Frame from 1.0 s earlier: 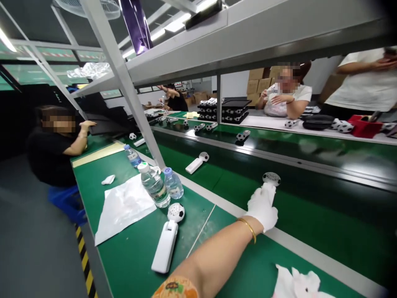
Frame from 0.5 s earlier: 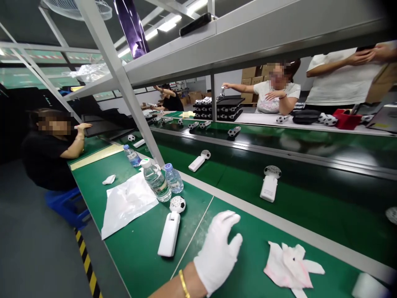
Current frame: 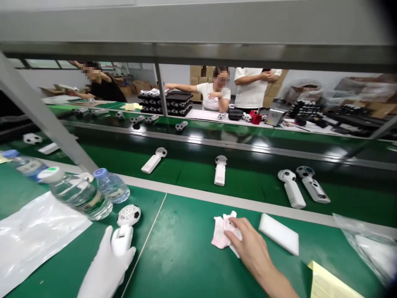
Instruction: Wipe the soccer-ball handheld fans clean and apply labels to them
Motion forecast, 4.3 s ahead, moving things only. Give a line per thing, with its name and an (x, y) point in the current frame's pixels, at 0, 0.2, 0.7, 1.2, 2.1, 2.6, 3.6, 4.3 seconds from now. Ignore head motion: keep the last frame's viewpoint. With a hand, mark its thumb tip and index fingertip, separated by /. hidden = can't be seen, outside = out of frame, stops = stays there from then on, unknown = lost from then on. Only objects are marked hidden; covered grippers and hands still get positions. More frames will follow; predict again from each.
white soccer-ball handheld fan: (123, 236) (155, 235) (193, 238) (192, 238) (192, 239) (185, 242) (180, 252) (189, 252)
pink-stained white glove rag: (226, 231) (228, 231) (203, 242) (186, 223) (233, 226) (237, 225) stops
white wiping cloth: hidden hidden hidden hidden hidden (208, 255) (199, 257) (208, 265)
left hand: (136, 240)/(115, 226) (160, 246)/(145, 225) (185, 247)/(185, 232) unknown
right hand: (231, 230)/(230, 222) (232, 233)/(230, 228) (208, 232)/(204, 236) (195, 219)/(194, 222) (235, 226)/(234, 216) (202, 245)/(196, 243) (195, 250)/(193, 257) (199, 246)/(195, 247)

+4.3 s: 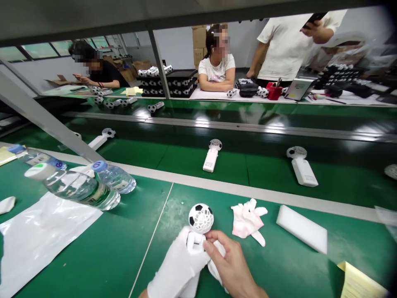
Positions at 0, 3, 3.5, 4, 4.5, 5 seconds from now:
white soccer-ball handheld fan: (196, 243) (183, 223) stops
white soccer-ball handheld fan: (212, 156) hidden hidden hidden (275, 165) (275, 165)
white wiping cloth: (216, 261) hidden (324, 252) outside outside hidden
yellow label sheet: (363, 283) (363, 283) (363, 283) outside outside outside
right hand: (207, 241)/(203, 241) (239, 154)/(230, 149) (333, 220)/(318, 215) outside outside outside

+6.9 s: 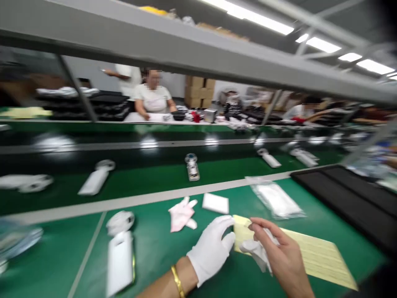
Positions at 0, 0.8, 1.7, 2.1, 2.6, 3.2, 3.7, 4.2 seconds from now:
white soccer-ball handheld fan: (120, 252) (120, 252) (120, 252) (120, 252) (120, 252) (115, 260) (114, 261) (105, 250)
white wiping cloth: (258, 251) outside outside outside outside outside outside (125, 283)
yellow label sheet: (298, 252) (242, 243) stops
left hand: (228, 236)/(231, 222) outside/(102, 282) outside/(105, 281) (90, 297)/(106, 281) (92, 297)/(106, 279) (102, 284)/(114, 259) (107, 267)/(102, 250) (121, 248)/(116, 244)
right hand: (252, 227)/(250, 223) (119, 286)/(120, 292) (121, 281)/(122, 288) (119, 281)/(120, 289) (120, 281)/(119, 287) (122, 281)/(132, 278) (131, 264)/(128, 270) (115, 286)/(106, 274)

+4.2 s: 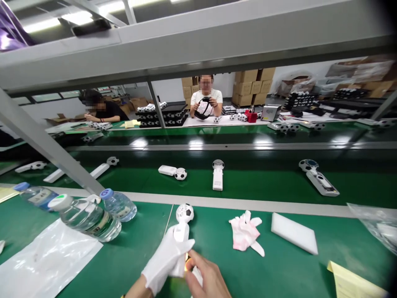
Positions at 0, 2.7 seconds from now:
white soccer-ball handheld fan: (181, 237) (211, 245)
white wiping cloth: (197, 276) (227, 244)
left hand: (193, 241)/(187, 234) (220, 264)/(220, 246)
right hand: (190, 275)/(183, 259) (219, 215)/(214, 212)

